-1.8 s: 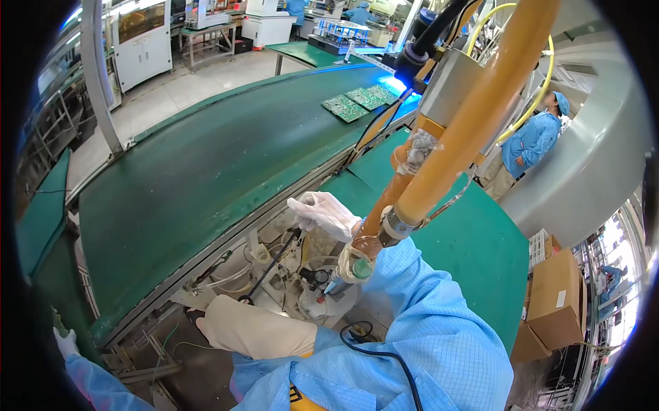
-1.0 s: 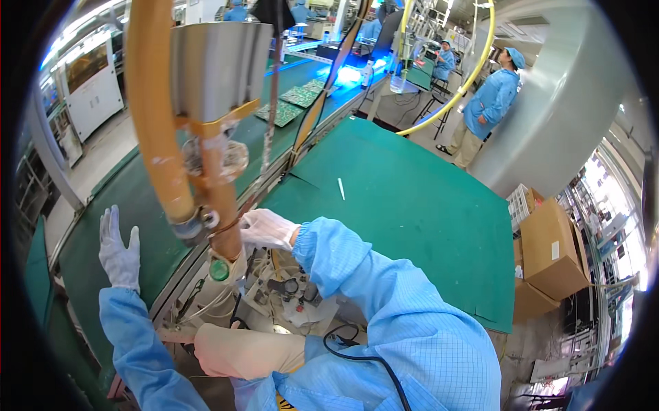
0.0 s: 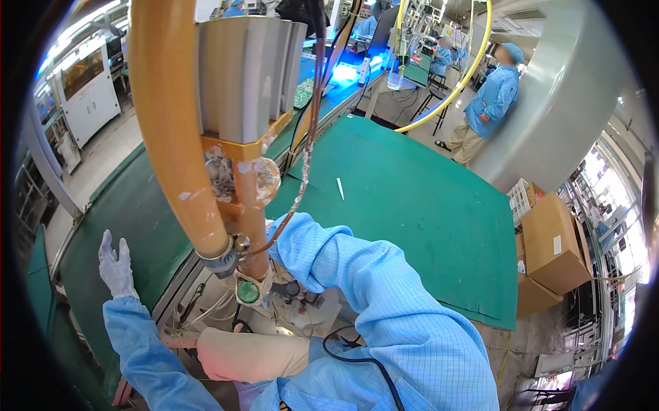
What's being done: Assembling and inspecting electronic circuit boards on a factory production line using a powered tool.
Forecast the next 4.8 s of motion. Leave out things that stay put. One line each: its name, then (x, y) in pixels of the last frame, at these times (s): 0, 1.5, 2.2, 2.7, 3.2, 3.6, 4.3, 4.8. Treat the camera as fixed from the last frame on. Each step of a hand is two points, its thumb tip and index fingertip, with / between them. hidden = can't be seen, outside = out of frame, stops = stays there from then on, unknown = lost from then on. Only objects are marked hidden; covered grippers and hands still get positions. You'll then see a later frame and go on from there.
left hand: (120, 243)/(107, 232) (121, 244)/(110, 232) (125, 242)/(113, 229) (125, 247)/(114, 231) (144, 251)/(125, 226) (169, 263)/(154, 241) (165, 252)/(148, 236) (145, 244)/(134, 236)
right hand: (207, 228)/(209, 205) (187, 207)/(181, 192) (185, 215)/(179, 203) (176, 226)/(175, 211) (181, 211)/(185, 195) (180, 206)/(174, 189) (184, 201)/(180, 190) (184, 213)/(184, 199)

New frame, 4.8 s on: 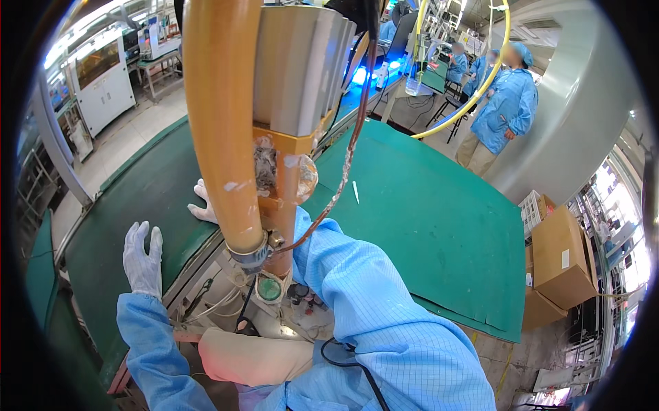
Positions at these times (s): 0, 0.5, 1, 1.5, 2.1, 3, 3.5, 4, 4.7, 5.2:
left hand: (155, 235)/(144, 227) (140, 231)/(139, 240) (143, 233)/(145, 257) (140, 231)/(137, 225) (135, 232)/(129, 224) (136, 233)/(131, 224) (136, 232)/(131, 225) (135, 232)/(130, 225) (140, 240)/(131, 231) (150, 238)/(140, 223)
right hand: (197, 207)/(198, 194) (201, 201)/(203, 195) (201, 193)/(208, 186) (199, 193)/(211, 198) (198, 195)/(211, 202) (200, 194)/(213, 201) (200, 194)/(213, 200) (200, 194)/(213, 200) (216, 184)/(217, 175) (272, 201)/(282, 185)

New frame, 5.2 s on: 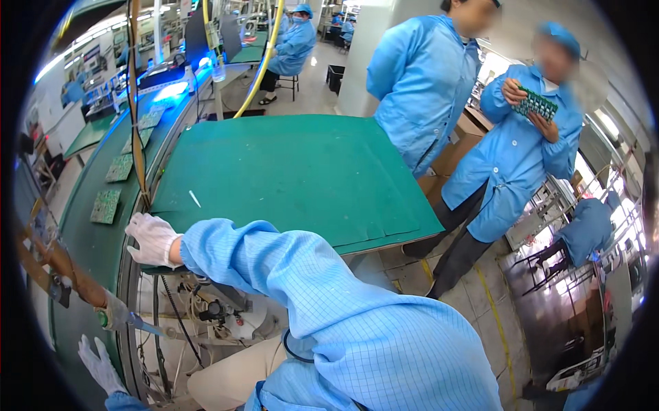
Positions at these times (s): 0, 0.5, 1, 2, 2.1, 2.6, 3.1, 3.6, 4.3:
cream and green circuit board: (105, 207) (105, 207) (105, 207) (105, 207) (105, 207) (105, 207) (105, 207) (105, 207) (102, 220)
left hand: (95, 345)/(83, 338) (93, 344)/(82, 338) (91, 345)/(81, 340) (90, 346)/(81, 342) (90, 345)/(81, 341) (88, 345)/(80, 342) (89, 346)/(80, 343) (104, 363)/(99, 358) (120, 229)/(95, 220)
right hand: (133, 250)/(134, 233) (146, 276)/(140, 255) unknown

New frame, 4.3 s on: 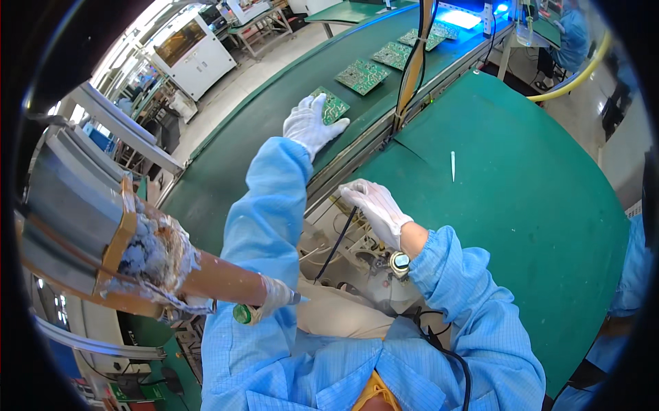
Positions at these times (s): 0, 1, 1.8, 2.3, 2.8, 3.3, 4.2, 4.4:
cream and green circuit board: (328, 107) (154, 356) (199, 306) (196, 313) (198, 300) (241, 219) (327, 145) (332, 142)
orange pneumatic glue dispenser with blue nozzle: (149, 262) (149, 262) (341, 33) (323, 38) (332, 31) (344, 13) (370, 14) (374, 15)
left hand: (345, 123)/(320, 97) (195, 326)/(190, 297) (221, 319)/(210, 312) (206, 328)/(201, 318) (213, 315)/(202, 305) (281, 228)/(269, 212) (347, 160)/(338, 154) (350, 156)/(341, 149)
right hand: (346, 192)/(349, 196) (392, 158)/(346, 118) (335, 52)/(327, 46) (328, 55)/(315, 49) (323, 56)/(311, 47) (320, 60)/(306, 54) (326, 56)/(303, 63) (330, 56)/(306, 62)

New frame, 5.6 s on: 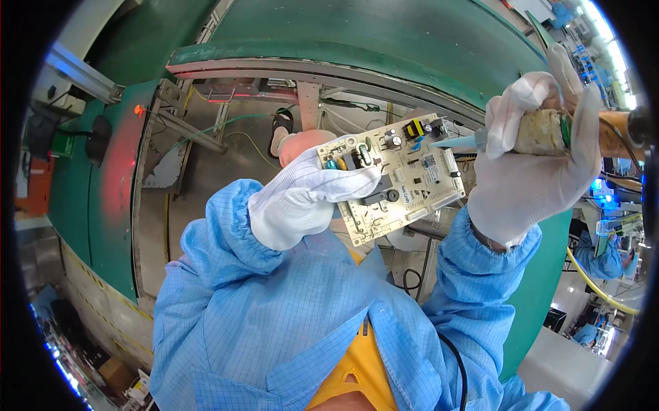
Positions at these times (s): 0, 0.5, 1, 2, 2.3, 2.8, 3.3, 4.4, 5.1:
cream and green circuit board: (391, 178) (395, 187) (388, 183) (381, 179) (374, 164) (372, 168) (327, 93) (124, 50) (124, 50)
cream and green circuit board: hidden hidden hidden (523, 82) (523, 82) (523, 82) (523, 82) (515, 80) (408, 12)
orange pneumatic glue dispenser with blue nozzle: (621, 134) (620, 134) (623, 137) (626, 147) (624, 154) (624, 156) (620, 171) (587, 338) (587, 338)
left hand: (366, 177)/(382, 159) (376, 188)/(389, 165) (373, 187)/(384, 167) (359, 177)/(371, 159) (335, 187)/(352, 163) (330, 191)/(345, 160) (317, 107)/(335, 83) outside (416, 8)/(411, 2)
right hand: (596, 110)/(542, 43) (582, 101)/(535, 39) (599, 119)/(538, 56) (606, 140)/(554, 80) (595, 129)/(550, 74) (591, 111)/(534, 62) (617, 176)/(576, 126) (528, 109)/(526, 93) (519, 61)/(498, 50)

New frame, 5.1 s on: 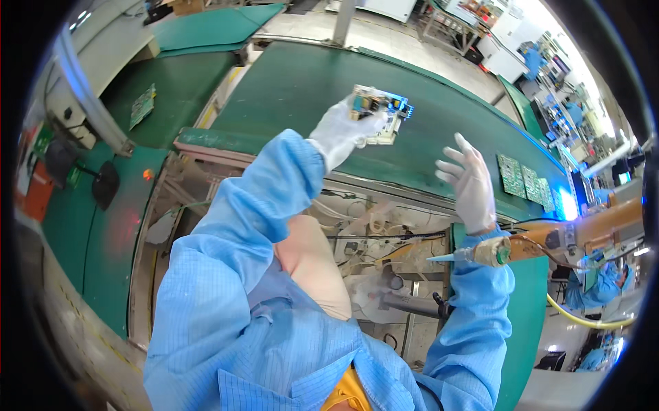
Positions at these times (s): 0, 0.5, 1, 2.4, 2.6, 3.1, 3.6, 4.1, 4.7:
cream and green circuit board: (380, 115) (236, 162) (226, 198) (114, 204) (105, 199) (154, 193) (308, 212) (352, 234) (354, 257)
orange pneumatic glue dispenser with blue nozzle: (577, 236) (577, 236) (547, 243) (546, 192) (548, 191) (575, 176) (571, 172) (565, 173) (569, 177)
left hand: (385, 115)/(383, 106) (214, 187)/(224, 167) (202, 212)/(231, 204) (103, 216)/(108, 204) (90, 214)/(93, 201) (133, 203)/(146, 186) (291, 219)/(311, 198) (342, 249)/(359, 215) (340, 275)/(355, 240)
right hand: (473, 148)/(458, 138) (474, 219)/(461, 196) (522, 336)/(480, 208) (517, 199)/(511, 156) (516, 198)/(508, 152) (512, 201)/(501, 151) (503, 200)/(481, 147) (493, 202)/(474, 148) (489, 195)/(462, 133)

